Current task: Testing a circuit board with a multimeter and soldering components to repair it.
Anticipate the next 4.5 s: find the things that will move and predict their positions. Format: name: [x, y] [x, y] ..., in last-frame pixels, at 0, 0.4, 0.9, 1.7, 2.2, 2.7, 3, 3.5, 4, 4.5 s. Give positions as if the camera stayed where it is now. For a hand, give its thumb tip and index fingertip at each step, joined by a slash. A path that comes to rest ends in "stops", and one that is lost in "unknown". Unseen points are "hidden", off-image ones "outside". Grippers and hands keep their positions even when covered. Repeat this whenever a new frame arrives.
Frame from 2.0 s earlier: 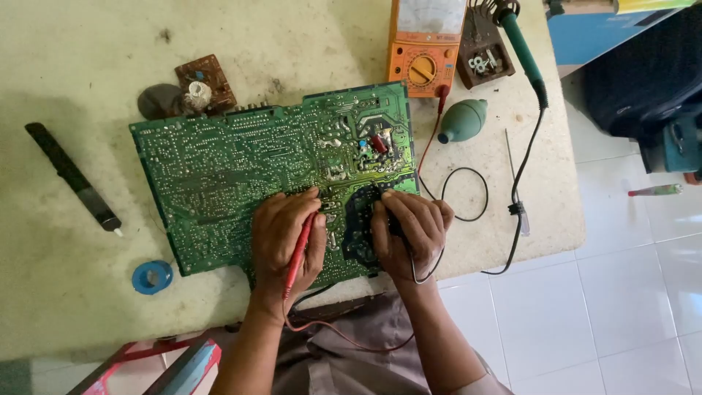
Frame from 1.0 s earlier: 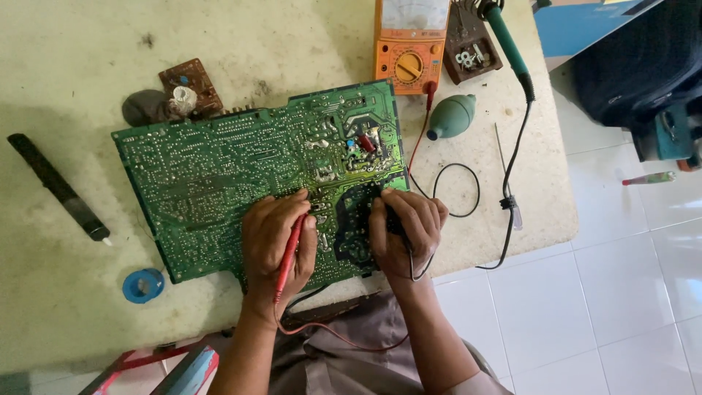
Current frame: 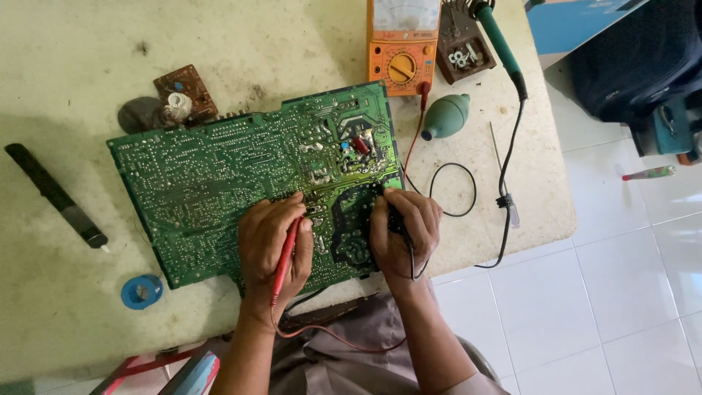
black multimeter probe: [395, 219] [399, 220] [403, 217] [404, 216] [402, 215] [399, 218] [391, 221] [378, 223] [378, 223] [371, 226]
right hand: [380, 198]/[383, 195] [385, 197]/[389, 194] [389, 194]/[394, 191] [387, 193]/[393, 189] [385, 195]/[391, 191] [379, 197]/[385, 193] [365, 202]/[371, 196] [359, 202]/[361, 199] [359, 204]/[365, 200] [349, 204]/[353, 200]

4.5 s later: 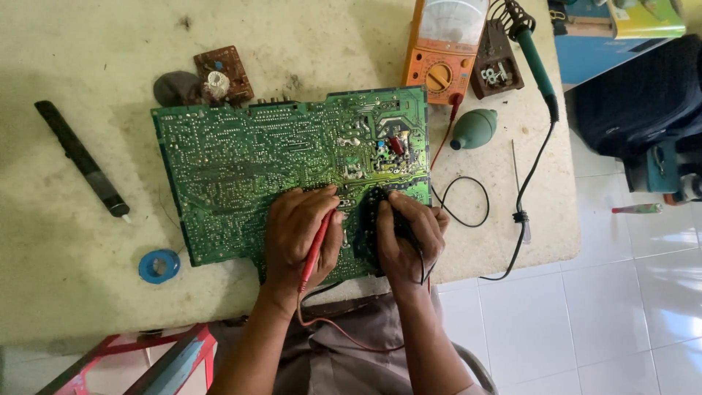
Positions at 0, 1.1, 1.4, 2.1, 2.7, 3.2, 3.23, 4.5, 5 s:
black multimeter probe: [403, 225] [390, 225] [389, 224] [389, 224] [391, 225] [455, 203] [455, 203] [448, 205] [447, 207]
right hand: [382, 201]/[389, 198] [368, 205]/[372, 199] [367, 205]/[373, 199] [368, 205]/[372, 199] [367, 206]/[372, 201] [440, 188]/[444, 187] [437, 187]/[442, 187] [432, 188]/[432, 186] [424, 188]/[431, 184]

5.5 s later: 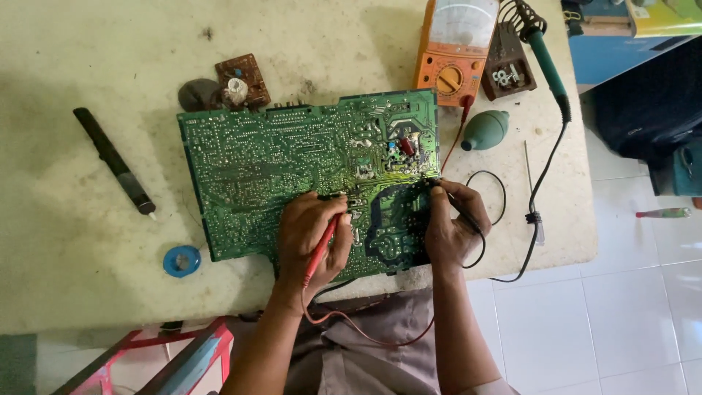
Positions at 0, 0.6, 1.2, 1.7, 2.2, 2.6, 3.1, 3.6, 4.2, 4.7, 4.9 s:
left hand: [348, 216]/[349, 206] [345, 213]/[344, 205] [338, 216]/[339, 211] [342, 216]/[343, 209] [342, 213]/[344, 207] [343, 212]/[344, 206] [337, 211]/[338, 206] [341, 211]/[342, 206] [340, 215]/[342, 210] [333, 222]/[337, 221] [333, 227]/[336, 225]

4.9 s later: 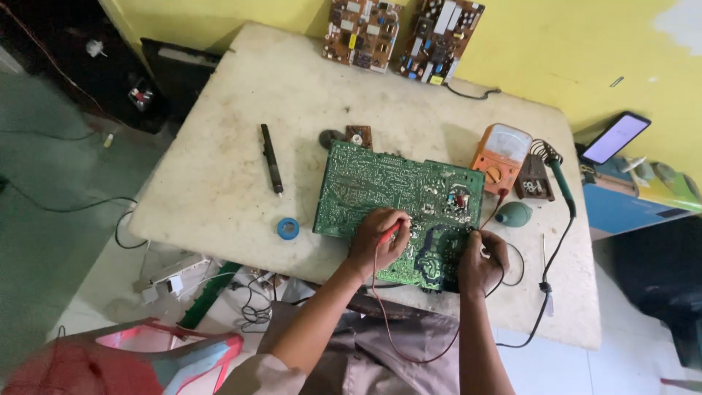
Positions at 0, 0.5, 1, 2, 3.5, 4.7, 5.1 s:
large green circuit board: [397, 214] [400, 211] [404, 204] [410, 183] [420, 211] [417, 201] [417, 208]
red multimeter probe: [389, 232] [375, 163] [353, 153] [335, 159] [325, 240] [356, 131] [357, 143]
black multimeter probe: [486, 250] [524, 248] stops
left hand: [406, 225]/[409, 224] [395, 145]/[399, 140] [371, 141]/[369, 147] [354, 138]/[355, 134] [340, 212]/[322, 200] [379, 135]/[385, 122] [373, 145]/[380, 134]
right hand: [473, 233]/[480, 232] [479, 273]/[489, 265] [497, 239]/[504, 232] [503, 206]/[498, 193] [517, 262]/[499, 269] [484, 262]/[486, 254] [486, 262]/[488, 253]

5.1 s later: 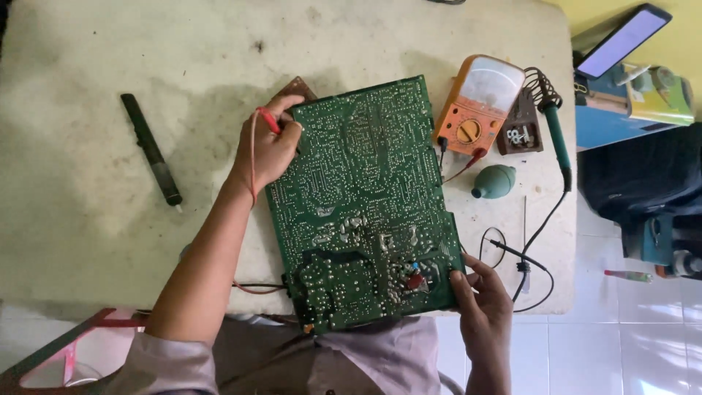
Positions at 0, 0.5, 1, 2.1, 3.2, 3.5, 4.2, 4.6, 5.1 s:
large green circuit board: [367, 208] [368, 216] [366, 220] [360, 222] [354, 217] [361, 218] [362, 215] [360, 218] [360, 221]
red multimeter probe: [270, 121] [311, 124] [308, 147] [288, 99] [292, 109] stops
green-handled soldering iron: [558, 140] [558, 140] [558, 140] [558, 140] [558, 140] [558, 140] [560, 133] [501, 178] [473, 165]
left hand: [295, 123]/[305, 100] [329, 109]/[327, 97] [312, 127]/[306, 104] [305, 92]/[309, 85] [308, 103]/[314, 96] stops
right hand: [458, 277]/[460, 256] [450, 298]/[452, 274] [451, 292]/[451, 267] [352, 173]/[369, 133] [354, 166]/[371, 130] [433, 143]/[442, 134] [579, 148]/[574, 149] [539, 189]/[534, 179] [535, 178]/[487, 159]

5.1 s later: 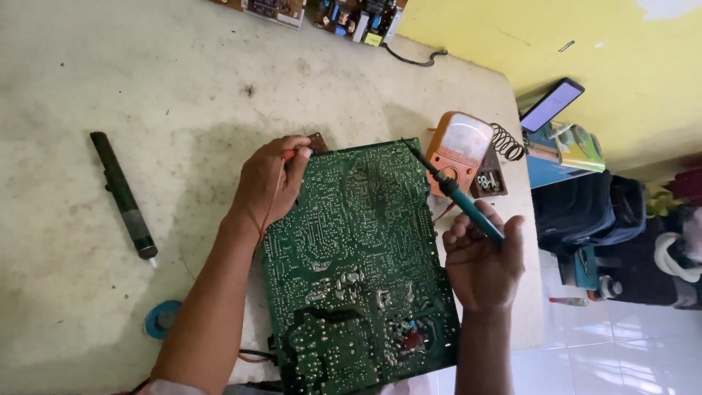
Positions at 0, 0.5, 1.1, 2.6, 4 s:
green-handled soldering iron: [472, 211] [468, 237] [461, 231] [455, 234] [457, 237]
right hand: [524, 222]/[478, 204] [448, 219]/[448, 208] [442, 213]/[437, 200] [432, 213]/[430, 203] [432, 213]/[432, 205]

